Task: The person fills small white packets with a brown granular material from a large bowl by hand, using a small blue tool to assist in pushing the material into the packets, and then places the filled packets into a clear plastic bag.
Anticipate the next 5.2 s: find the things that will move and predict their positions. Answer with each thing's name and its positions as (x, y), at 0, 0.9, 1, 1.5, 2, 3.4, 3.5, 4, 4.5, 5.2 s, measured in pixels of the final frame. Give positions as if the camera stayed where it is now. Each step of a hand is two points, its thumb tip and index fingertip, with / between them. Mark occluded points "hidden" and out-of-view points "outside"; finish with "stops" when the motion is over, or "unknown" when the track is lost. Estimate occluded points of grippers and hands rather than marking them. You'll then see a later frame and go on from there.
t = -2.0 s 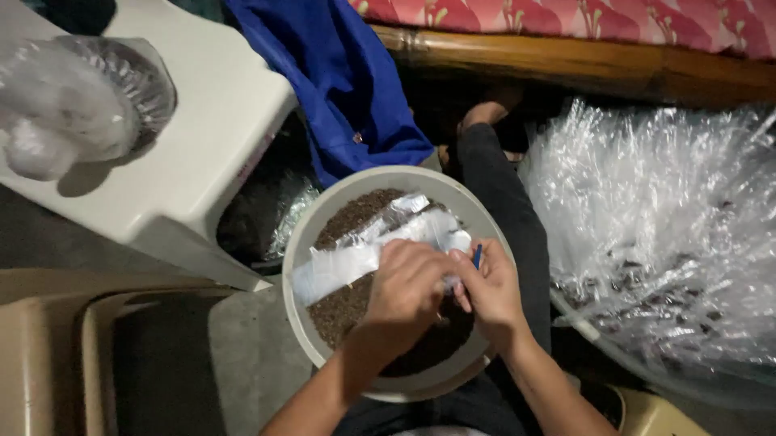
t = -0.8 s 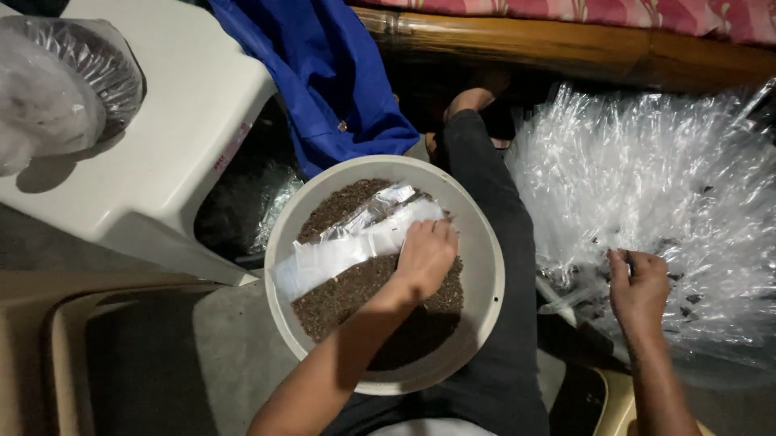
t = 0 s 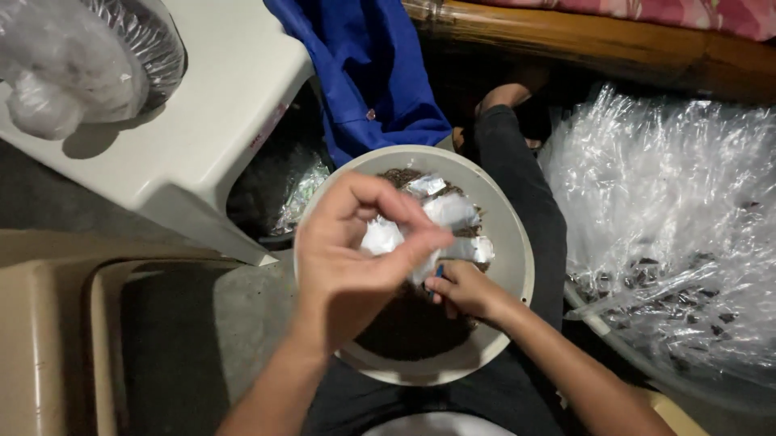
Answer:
small blue scoop: (438, 272) hidden hidden hidden (515, 256) hidden hidden (507, 252) (503, 249) (498, 246)
narrow clear plastic packet: (427, 263) (462, 256) (472, 267) (472, 257) (478, 270) hidden hidden hidden hidden hidden
narrow clear plastic packet: hidden hidden hidden hidden hidden (450, 256) (434, 268) (463, 296) (463, 262) (476, 253)
left hand: (450, 235)/(405, 218) (504, 272)/(501, 230) (489, 282)/(495, 253) (449, 262)/(469, 254) (478, 287)/(478, 273) (477, 232)/(479, 221) (463, 234)/(443, 229) (480, 305)/(468, 299) (509, 232)/(497, 218) (452, 268)/(473, 264)
right hand: (427, 281)/(434, 291) (475, 274)/(468, 281) (500, 265)/(484, 263) (486, 261)/(482, 233) (488, 256)/(484, 251) (440, 256)/(433, 256) (437, 247)/(434, 267) (514, 221)/(502, 245) (437, 285)/(431, 274) (483, 244)/(472, 244)

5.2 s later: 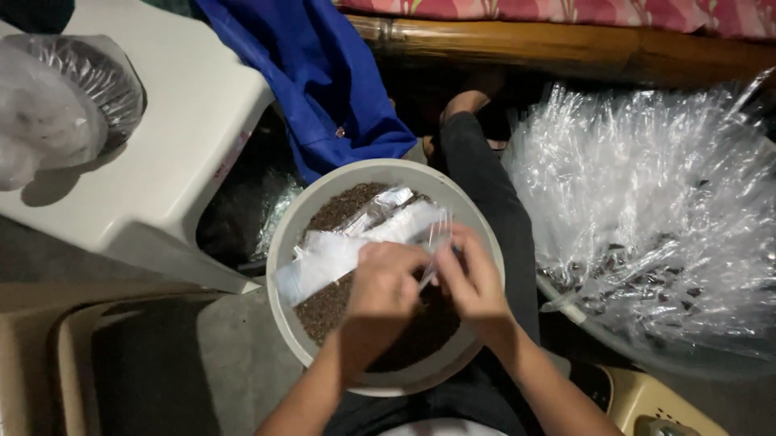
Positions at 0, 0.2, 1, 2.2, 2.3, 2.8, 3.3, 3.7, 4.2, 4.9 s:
small blue scoop: (458, 245) (458, 244) hidden (411, 296) (433, 264) (443, 262) (455, 259) (464, 257) (486, 266) (435, 281)
narrow clear plastic packet: (434, 254) (430, 265) (398, 242) hidden hidden hidden hidden hidden hidden hidden
narrow clear plastic packet: hidden hidden hidden (376, 295) (401, 284) (425, 260) (404, 277) (434, 262) (448, 261) (592, 265)
left hand: (413, 272)/(433, 265) (417, 259)/(430, 263) (352, 173)/(348, 179) (398, 263)/(369, 255) (411, 288)/(395, 287) (449, 273)/(436, 215) (413, 238)/(416, 229) (431, 257)/(435, 254) (455, 263)/(456, 266) (449, 240)/(454, 247)
right hand: (439, 245)/(430, 246) (437, 239)/(447, 236) (440, 301)/(439, 310) (407, 272)/(400, 273) (433, 244)/(430, 261) (434, 285)/(437, 280) (420, 320)/(401, 315) (443, 252)/(442, 249) (457, 267)/(454, 244) (622, 232)/(594, 234)

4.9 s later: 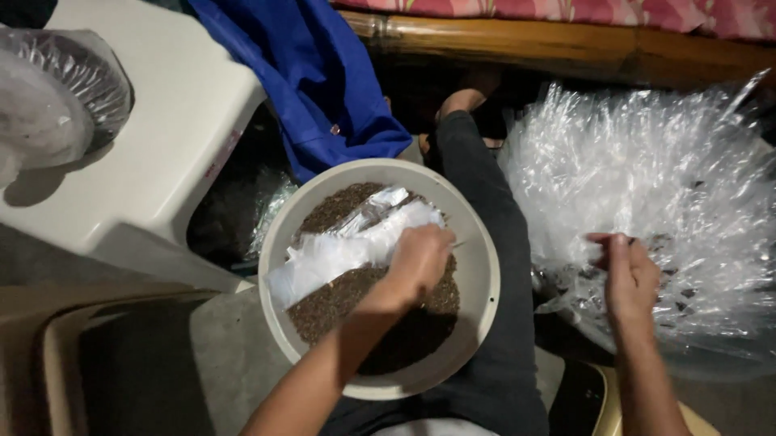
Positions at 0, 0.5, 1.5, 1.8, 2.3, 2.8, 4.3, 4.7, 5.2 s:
small blue scoop: (433, 285) (406, 292) (548, 216) (512, 240) (460, 274) (464, 287) (461, 244) (499, 235) (547, 224)
narrow clear plastic packet: (456, 245) (393, 274) (468, 239) (402, 289) (434, 268) (422, 245) hidden hidden hidden
narrow clear plastic packet: hidden hidden hidden hidden hidden hidden (425, 302) (428, 257) (484, 237)
left hand: (447, 243)/(452, 250) (390, 252)/(357, 239) (422, 263)/(434, 272) (407, 251)/(408, 236) (433, 278)/(434, 253) (390, 196)/(393, 201) (437, 305)/(421, 301) (454, 228)/(429, 208) (425, 259)/(433, 257)
right hand: (621, 237)/(592, 238) (401, 274)/(414, 295) (524, 206)/(521, 213) (458, 260)/(452, 242) (429, 273)/(432, 263) (439, 273)/(437, 278) (457, 229)/(451, 249) (404, 299)/(399, 288) (518, 209)/(513, 231)

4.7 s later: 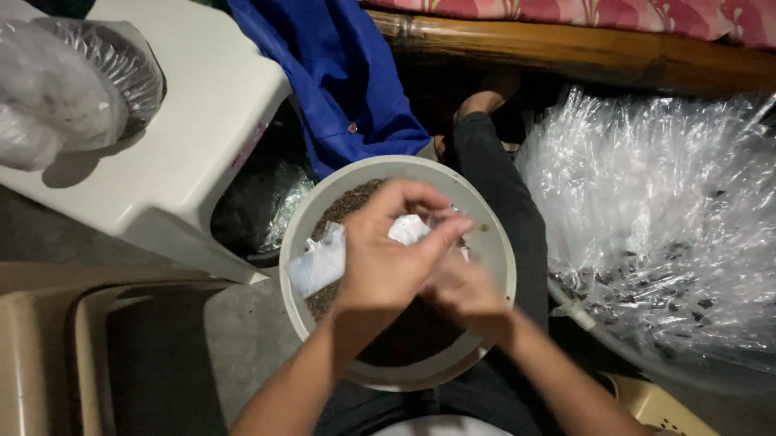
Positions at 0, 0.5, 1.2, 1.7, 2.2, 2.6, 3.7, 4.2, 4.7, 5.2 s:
small blue scoop: (514, 234) (564, 224) (463, 277) (484, 267) hidden hidden (556, 207) (534, 226) (515, 243) (499, 256)
narrow clear plastic packet: (444, 252) (500, 235) (441, 260) (447, 275) (568, 297) (583, 281) hidden hidden hidden hidden
narrow clear plastic packet: hidden hidden hidden hidden hidden (472, 246) (433, 295) (487, 248) (461, 262) (458, 262)
left hand: (473, 222)/(450, 202) (440, 255)/(448, 253) (440, 252)/(439, 242) (452, 243)/(455, 244) (466, 198)/(476, 190) (466, 251)/(469, 251) (457, 262)/(449, 243) (460, 272)/(471, 283) (457, 273)/(467, 258) (459, 267)/(453, 251)
right hand: (418, 293)/(412, 283) (534, 208)/(529, 231) (446, 276)/(444, 288) (454, 257)/(452, 251) (577, 275)/(578, 262) (621, 238)/(593, 244) (529, 213)/(505, 209) (522, 222)/(520, 223) (476, 236)/(464, 231) (472, 261)/(469, 268)

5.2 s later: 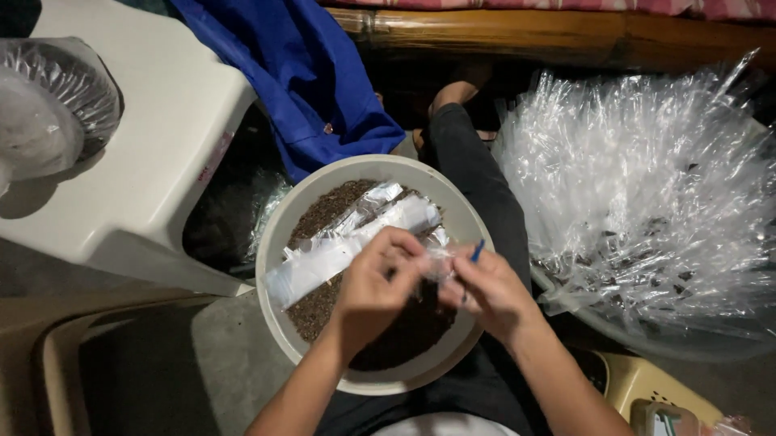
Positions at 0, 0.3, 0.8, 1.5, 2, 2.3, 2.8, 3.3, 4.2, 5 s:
small blue scoop: (477, 253) (462, 260) (444, 255) (418, 247) (418, 244) (420, 265) hidden hidden (436, 268) hidden
narrow clear plastic packet: (435, 263) (426, 277) (577, 296) hidden hidden hidden hidden hidden hidden hidden
narrow clear plastic packet: hidden hidden hidden (395, 278) (396, 268) (378, 321) (412, 245) (419, 235) (408, 271) (378, 258)
left hand: (434, 268)/(428, 253) (432, 251)/(437, 248) (432, 211)/(436, 206) (417, 219)/(420, 212) (382, 273)/(349, 267) (389, 291)/(372, 287) (400, 242)/(385, 232) (383, 236)/(381, 242) (400, 269)/(403, 263) (331, 199)/(334, 213)
right hand: (450, 260)/(448, 268) (438, 257)/(434, 241) (598, 251)/(597, 249) (425, 234)/(417, 222) (407, 266)/(399, 267) (417, 247)/(414, 266) (439, 245)/(422, 243) (466, 232)/(455, 239) (418, 271)/(421, 271) (414, 300)/(421, 313)

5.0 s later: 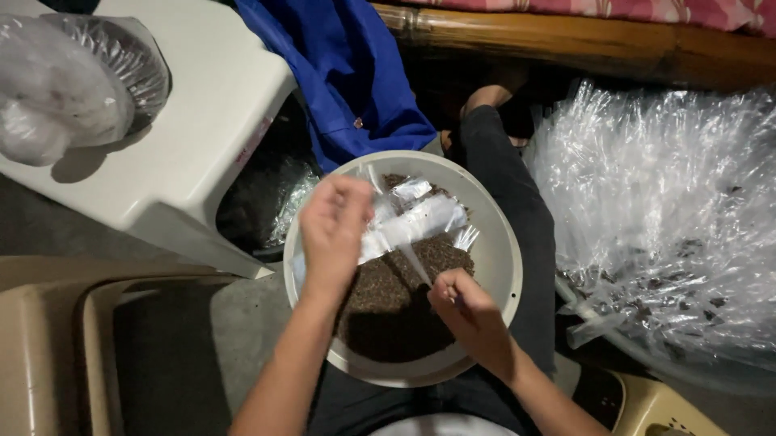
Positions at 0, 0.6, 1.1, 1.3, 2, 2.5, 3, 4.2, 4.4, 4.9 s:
small blue scoop: hidden hidden (447, 230) (423, 251) (454, 259) (497, 238) (558, 210) (481, 272) (543, 267) (671, 258)
narrow clear plastic packet: (406, 248) (593, 291) hidden hidden hidden hidden hidden hidden hidden hidden
narrow clear plastic packet: hidden hidden (420, 231) (410, 237) (425, 300) (432, 282) (479, 225) (451, 270) (425, 246) (608, 316)
left hand: (367, 185)/(368, 199) (410, 192)/(410, 194) (433, 211)/(415, 165) (423, 204)/(424, 196) (429, 274)/(424, 272) (469, 238)/(451, 220) (427, 244)/(436, 256) (461, 289)/(455, 268) (400, 207)/(406, 211) (445, 232)/(455, 224)
right hand: (438, 294)/(444, 307) (623, 243)/(596, 247) (440, 224)/(430, 224) (429, 238)/(422, 227) (461, 230)/(456, 249) (478, 249)/(462, 253) (519, 203)/(515, 211) (457, 266)/(454, 255) (446, 286)/(444, 293) (657, 252)/(658, 254)

